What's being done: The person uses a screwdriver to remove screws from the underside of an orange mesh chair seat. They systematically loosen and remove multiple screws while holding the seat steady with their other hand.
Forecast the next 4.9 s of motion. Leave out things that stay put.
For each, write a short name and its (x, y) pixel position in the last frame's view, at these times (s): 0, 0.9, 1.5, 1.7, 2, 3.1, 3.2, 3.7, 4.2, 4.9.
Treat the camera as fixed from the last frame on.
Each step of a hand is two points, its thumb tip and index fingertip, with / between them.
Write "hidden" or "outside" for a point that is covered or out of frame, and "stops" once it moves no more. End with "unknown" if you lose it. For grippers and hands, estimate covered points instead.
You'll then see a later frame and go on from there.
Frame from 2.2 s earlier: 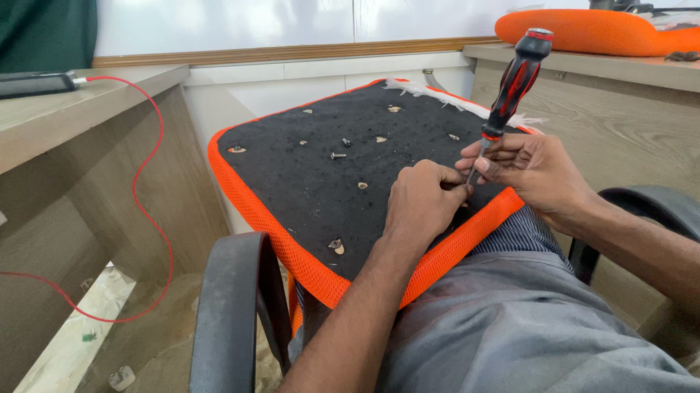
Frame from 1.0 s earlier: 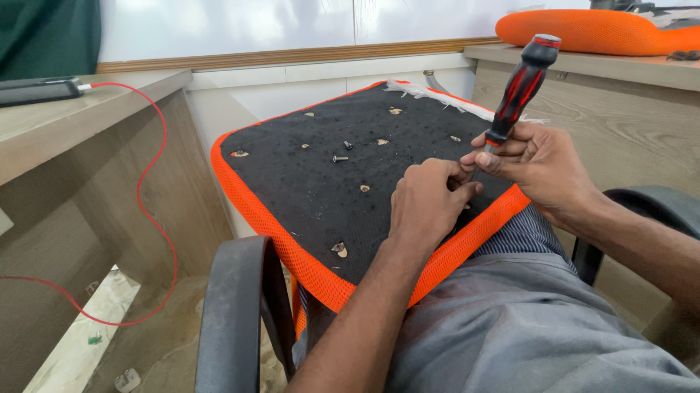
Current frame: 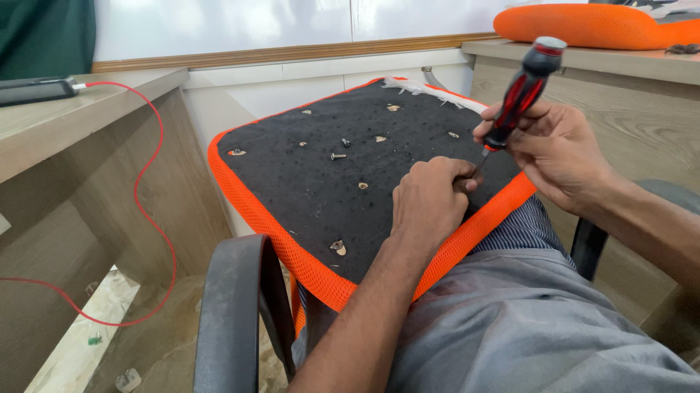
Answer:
red and black screwdriver: (512, 110) (501, 107) (499, 108) (498, 105) (509, 106) (543, 106) (540, 115) (532, 123) (539, 140) (536, 133)
orange mesh chair seat with black underside: (367, 175) (368, 174) (368, 174) (368, 174) (367, 174) (370, 172) (370, 172) (382, 173) (385, 162) (387, 162)
left hand: (467, 182)/(478, 175) (473, 178)/(477, 176) (474, 180)/(476, 172) (471, 180)/(476, 172) (468, 182)/(478, 173) (455, 180)/(445, 176) (455, 203)/(423, 188) (446, 272)/(436, 200) (390, 245)/(399, 182) (333, 142)/(341, 137)
right hand: (502, 128)/(486, 110) (502, 129)/(477, 106) (493, 138)/(479, 113) (489, 135)/(484, 111) (492, 133)/(480, 106) (535, 107)/(526, 110) (531, 105)/(523, 112) (506, 111)/(517, 126) (510, 135)/(527, 146) (504, 130)/(513, 136)

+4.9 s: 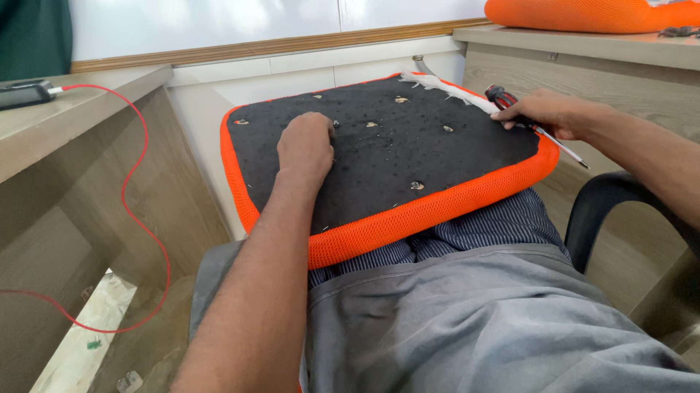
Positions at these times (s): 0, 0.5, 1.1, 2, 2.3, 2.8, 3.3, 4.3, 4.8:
red and black screwdriver: (528, 121) (537, 124) (533, 124) (523, 110) (515, 102) (506, 112) (491, 156) (471, 199) (490, 111)
orange mesh chair seat with black underside: (377, 157) (381, 160) (382, 159) (386, 159) (391, 155) (379, 144) (375, 160) (397, 177) (400, 175)
silver screw: (316, 146) (311, 141) (316, 146) (329, 160) stops
left hand: (321, 140)/(328, 134) (304, 149)/(312, 141) (361, 153)/(361, 149) (438, 240)/(385, 174) (430, 235)/(388, 198) (354, 222)/(338, 161) (281, 228)/(296, 169) (257, 202)/(281, 161) (333, 201)/(301, 177)
right hand: (496, 119)/(505, 125) (504, 124)/(518, 129) (497, 121)/(517, 133) (497, 111)/(511, 114) (500, 115)/(509, 109) (498, 130)/(514, 127) (487, 183)/(506, 181) (472, 230)/(465, 234) (481, 127)/(498, 126)

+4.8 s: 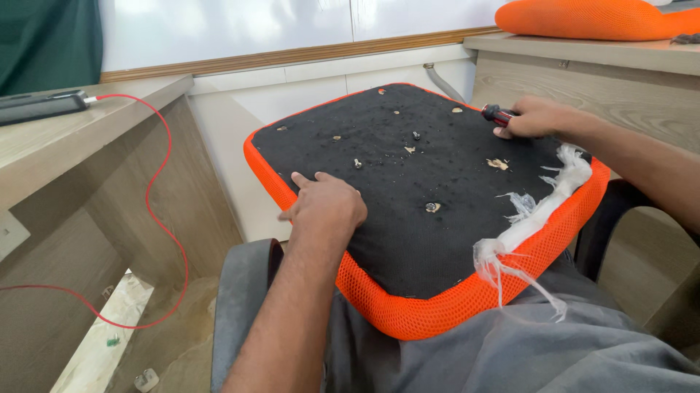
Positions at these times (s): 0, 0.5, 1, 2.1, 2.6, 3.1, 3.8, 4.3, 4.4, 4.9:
red and black screwdriver: (506, 118) (546, 134) (558, 141) (418, 117) (419, 124) (427, 121) (528, 125) (514, 110) (507, 107) (467, 86)
left hand: (350, 203)/(319, 179) (320, 189)/(314, 165) (308, 179)/(308, 154) (405, 190)/(407, 180) (402, 190)/(407, 186) (384, 180)/(401, 164) (333, 178)/(274, 187) (326, 181)/(275, 190) (325, 182)/(271, 189) (372, 167)/(365, 155)
right hand: (497, 133)/(514, 132) (513, 140)/(526, 148) (532, 148)/(546, 146) (380, 117)/(421, 128) (381, 123)/(422, 134) (381, 125)/(416, 137) (508, 143)/(529, 151) (499, 128)/(528, 128) (491, 121)/(519, 124) (429, 80)/(460, 92)

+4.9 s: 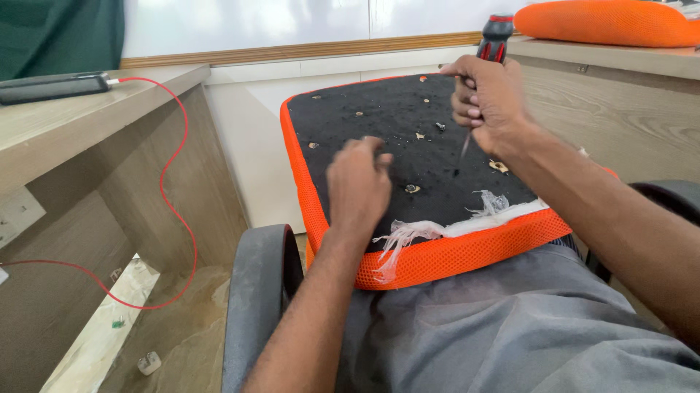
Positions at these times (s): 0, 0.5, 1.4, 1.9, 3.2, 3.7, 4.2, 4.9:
red and black screwdriver: (485, 79) (449, 97) (432, 108) stops
left hand: (384, 158)/(377, 145) (423, 168)/(421, 155) (421, 166)/(418, 161) (420, 171)/(414, 166) (422, 178)/(413, 175) (424, 164)/(414, 161) stops
right hand: (446, 72)/(478, 85) (415, 93)/(449, 103) (418, 36)/(427, 70) (436, 24)/(431, 60) (459, 45)/(433, 50) (433, 65)/(422, 49) (436, 71)/(425, 51) (438, 69)/(428, 56)

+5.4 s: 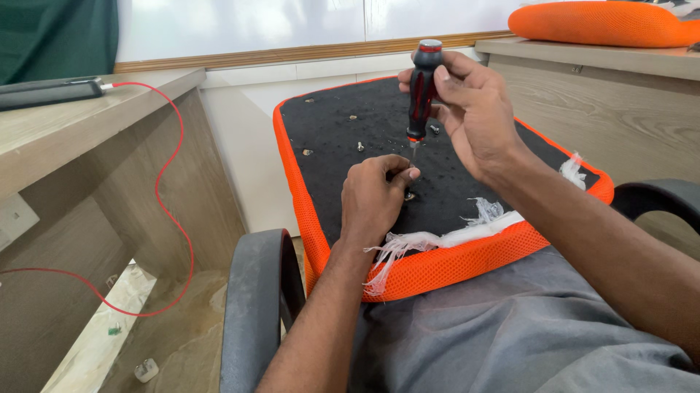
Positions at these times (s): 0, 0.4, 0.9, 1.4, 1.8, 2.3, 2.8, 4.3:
right hand: (436, 71)/(418, 61) (436, 70)/(420, 62) (428, 78)/(424, 62) (434, 76)/(427, 56) (429, 80)/(421, 58) (428, 79)/(420, 62) (431, 76)/(424, 59) (412, 130)/(408, 118)

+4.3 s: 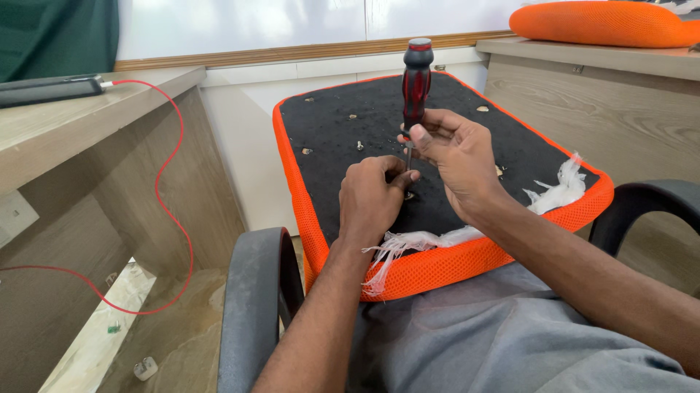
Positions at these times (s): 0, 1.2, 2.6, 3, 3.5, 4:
red and black screwdriver: (413, 105) (419, 105) (423, 110) (420, 109) (445, 98) (551, 115)
left hand: (418, 173)/(406, 173) (418, 172)/(408, 171) (418, 178)/(407, 173) (419, 178)/(407, 174) (421, 174)/(411, 179) (422, 305)/(411, 199)
right hand: (413, 130)/(410, 118) (430, 118)/(419, 106) (418, 121)/(415, 98) (422, 116)/(412, 100) (454, 92)/(437, 83) (522, 102)/(525, 110)

